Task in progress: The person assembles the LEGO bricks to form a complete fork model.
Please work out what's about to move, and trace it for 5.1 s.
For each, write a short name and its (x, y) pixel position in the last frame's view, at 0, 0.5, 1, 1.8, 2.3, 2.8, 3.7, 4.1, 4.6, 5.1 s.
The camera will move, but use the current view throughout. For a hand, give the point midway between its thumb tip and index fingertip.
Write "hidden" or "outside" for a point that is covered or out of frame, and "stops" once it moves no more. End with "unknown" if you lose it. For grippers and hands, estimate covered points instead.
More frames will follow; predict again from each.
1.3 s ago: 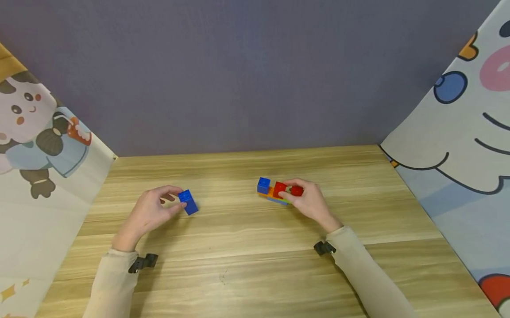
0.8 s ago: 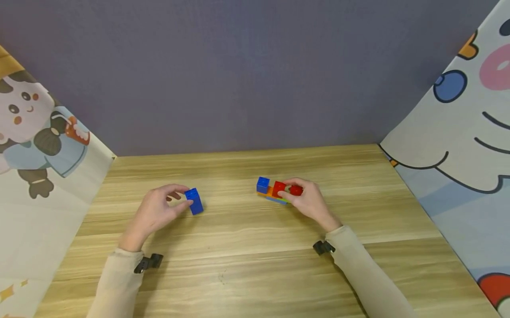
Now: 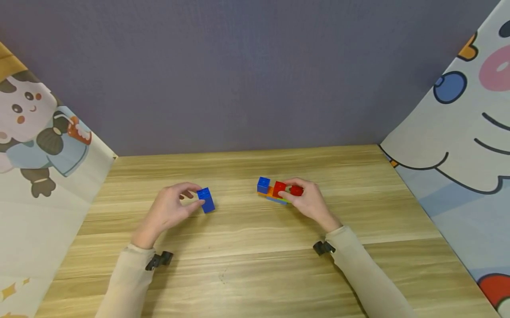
blue LEGO brick stack (fork handle): (206, 201) (213, 201) (226, 205) (251, 210) stops
left hand: (203, 197) (211, 199) (224, 202) (250, 208) stops

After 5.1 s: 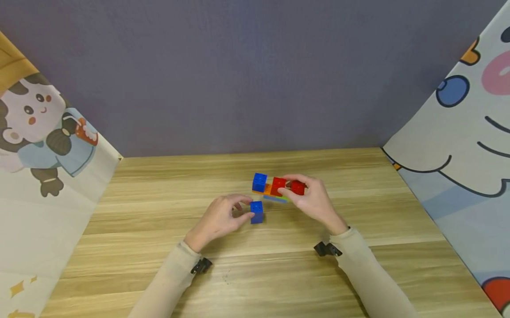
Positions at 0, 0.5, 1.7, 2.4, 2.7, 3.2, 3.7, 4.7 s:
multicolored LEGO fork head with red and blue prongs: (277, 188) (272, 192) (257, 199) stops
left hand: (255, 210) (254, 212) (252, 214) (253, 205) (253, 205) (255, 209) (255, 209) (256, 196)
right hand: (283, 186) (277, 190) (261, 197) stops

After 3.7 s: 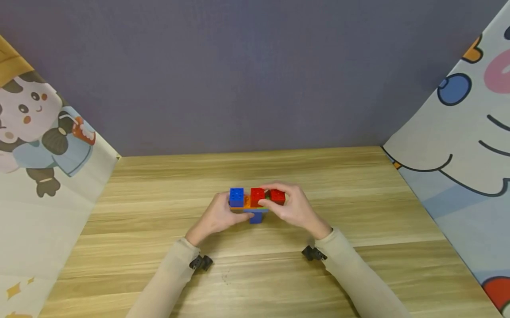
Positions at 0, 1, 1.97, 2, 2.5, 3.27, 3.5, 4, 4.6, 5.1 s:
multicolored LEGO fork head with red and blue prongs: (257, 199) (257, 198) (257, 198) (257, 198) (257, 198) (256, 199) (256, 199) (254, 196) (249, 191) (252, 193)
left hand: (255, 208) (256, 196) (258, 197) (258, 197) (257, 198) (257, 198) (256, 198) (252, 194) (248, 184) (252, 185)
right hand: (260, 198) (260, 198) (261, 197) (261, 197) (262, 198) (269, 195) (270, 206) (264, 220) (259, 213) (263, 220)

